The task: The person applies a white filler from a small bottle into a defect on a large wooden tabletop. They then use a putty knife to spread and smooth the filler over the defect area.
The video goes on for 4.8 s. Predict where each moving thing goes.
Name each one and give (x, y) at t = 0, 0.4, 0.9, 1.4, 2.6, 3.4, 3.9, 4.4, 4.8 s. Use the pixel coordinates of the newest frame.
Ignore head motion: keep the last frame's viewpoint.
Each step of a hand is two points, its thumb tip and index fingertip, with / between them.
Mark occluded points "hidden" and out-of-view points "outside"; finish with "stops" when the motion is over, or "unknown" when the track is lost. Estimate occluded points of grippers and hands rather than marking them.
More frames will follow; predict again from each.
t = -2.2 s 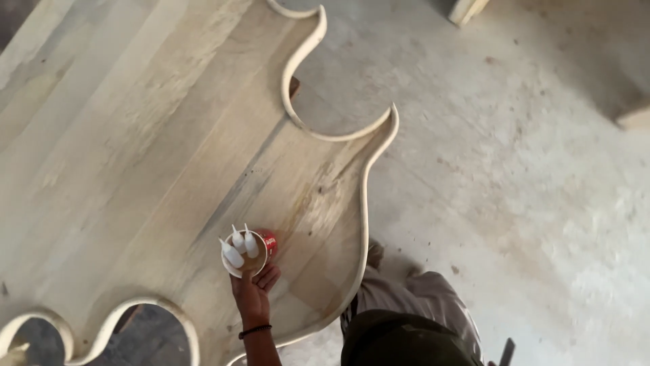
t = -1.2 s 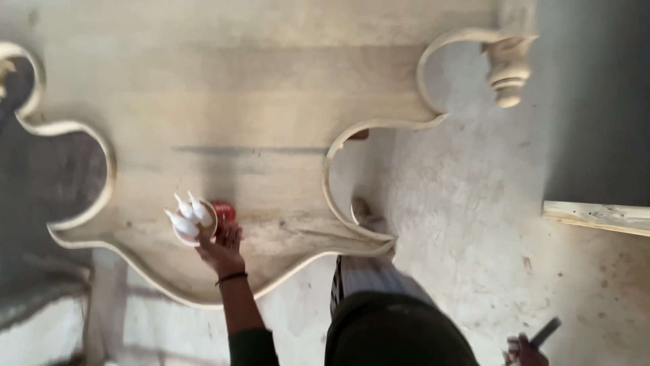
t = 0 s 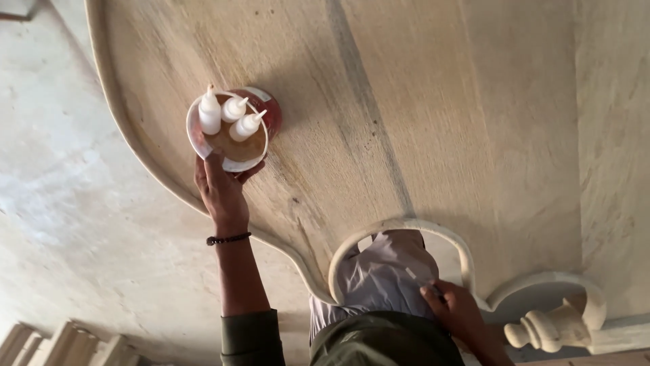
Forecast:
red tub with white rim: (232, 129) (232, 129) (235, 122) (279, 151) (322, 227) stops
small white squeeze bottle: (209, 112) (210, 113) (214, 105) (263, 135) (305, 228) (353, 263) (361, 239) stops
metal putty knife with blue band: (435, 292) (431, 269) (427, 256) (408, 294) (511, 235) stops
left hand: (213, 149)/(216, 126) (212, 153)/(213, 131) (213, 148)/(212, 123) (251, 164)/(249, 135) (312, 227)/(298, 217) (354, 265)/(353, 247) (354, 246)/(356, 224) (352, 244)/(360, 225) (350, 247)/(362, 229)
right hand: (426, 290)/(431, 287) (416, 272)/(420, 272) (416, 273)/(423, 262) (399, 307)/(409, 297) (484, 230)/(529, 235) stops

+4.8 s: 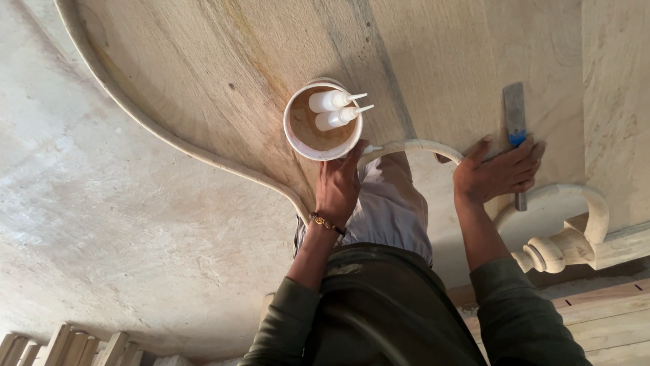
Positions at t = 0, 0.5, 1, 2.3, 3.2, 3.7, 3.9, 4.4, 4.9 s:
small white squeeze bottle: (367, 150) (339, 174) (364, 155) (337, 196) (306, 111) stops
left hand: (351, 165)/(362, 142) (341, 182)/(343, 164) (352, 170)/(362, 145) (349, 212)/(344, 195) (325, 149)/(287, 144) (349, 149)/(344, 132) (346, 147)/(346, 142) (343, 158)/(334, 145) (384, 187)/(382, 166)

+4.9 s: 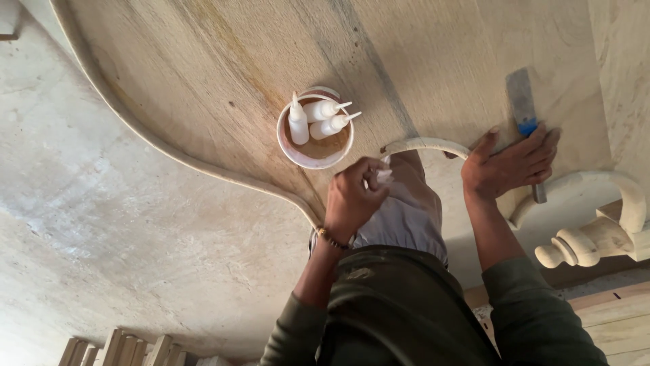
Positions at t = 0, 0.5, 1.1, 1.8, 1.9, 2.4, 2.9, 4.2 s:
metal putty knife with blue band: (528, 127) (528, 127) (529, 126) (527, 127) (528, 126) (527, 127) (534, 126) (431, 144)
left hand: (386, 187)/(382, 167) (390, 176)/(380, 146) (382, 180)/(378, 153) (390, 189)/(377, 140) (391, 189)/(379, 139) (388, 188)/(376, 141) (402, 213)/(387, 169) (347, 194)/(343, 179)
right hand: (495, 127)/(545, 124) (496, 127)/(546, 124) (496, 126)/(544, 123) (495, 127)/(545, 124) (495, 127)/(545, 124) (495, 127)/(545, 124) (501, 125)/(549, 122) (464, 140)/(430, 137)

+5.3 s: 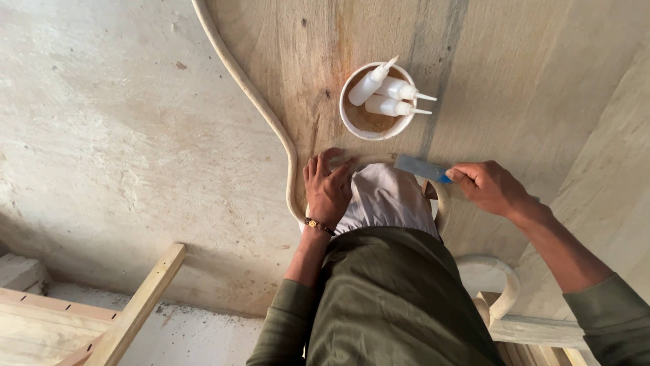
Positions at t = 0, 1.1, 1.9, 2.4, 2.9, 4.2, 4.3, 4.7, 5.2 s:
metal putty knife with blue band: (441, 175) (446, 168) (442, 165) (443, 167) (443, 167) (442, 171) (435, 169) (514, 173) (491, 170)
left hand: (346, 173)/(355, 157) (350, 173)/(357, 158) (351, 175)/(358, 160) (352, 171)/(359, 158) (352, 175)/(359, 159) (353, 174)/(361, 158) (356, 173)/(366, 157) (408, 188)/(422, 166) (364, 195)/(363, 160)
right hand: (451, 174)/(453, 176) (455, 163)/(455, 181) (450, 165)/(453, 179) (451, 165)/(459, 178) (446, 165)/(451, 179) (446, 164)/(452, 170) (442, 164)/(447, 170) (513, 169)/(500, 178) (502, 177)/(487, 184)

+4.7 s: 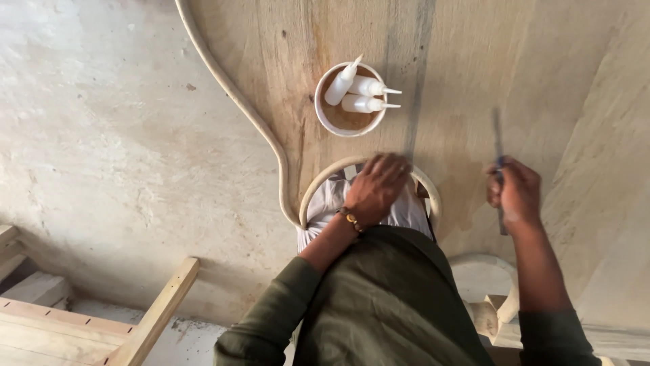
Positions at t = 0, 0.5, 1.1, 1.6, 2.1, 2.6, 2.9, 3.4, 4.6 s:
red tub with white rim: (350, 100) (350, 100) (350, 100) (350, 100) (350, 100) (356, 107) (342, 126) (302, 163) (303, 163)
small white squeeze bottle: (341, 83) (341, 83) (341, 83) (341, 83) (341, 83) (347, 90) (331, 111) (293, 151) (295, 149)
metal putty knife with blue band: (500, 168) (476, 166) (466, 158) (457, 167) (458, 185) (474, 206) (414, 124) (416, 105) (414, 104)
left hand: (392, 186)/(404, 165) (350, 195)/(346, 161) (329, 201)/(318, 183) unknown
right hand: (498, 164)/(486, 174) (487, 172)/(473, 180) (468, 166)/(462, 170) (456, 181)/(454, 180) (451, 197)/(454, 190) (464, 214)/(480, 198) (409, 156)/(425, 125) (404, 149)/(420, 116) (394, 141)/(412, 110)

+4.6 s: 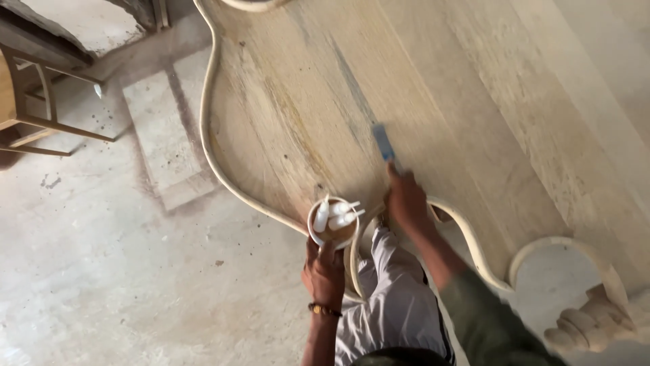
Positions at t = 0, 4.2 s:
red tub with white rim: (333, 223) outside
small white squeeze bottle: (322, 215) outside
metal putty knife with blue band: (388, 154) outside
left hand: (338, 248)/(333, 239) outside
right hand: (391, 185)/(389, 158) outside

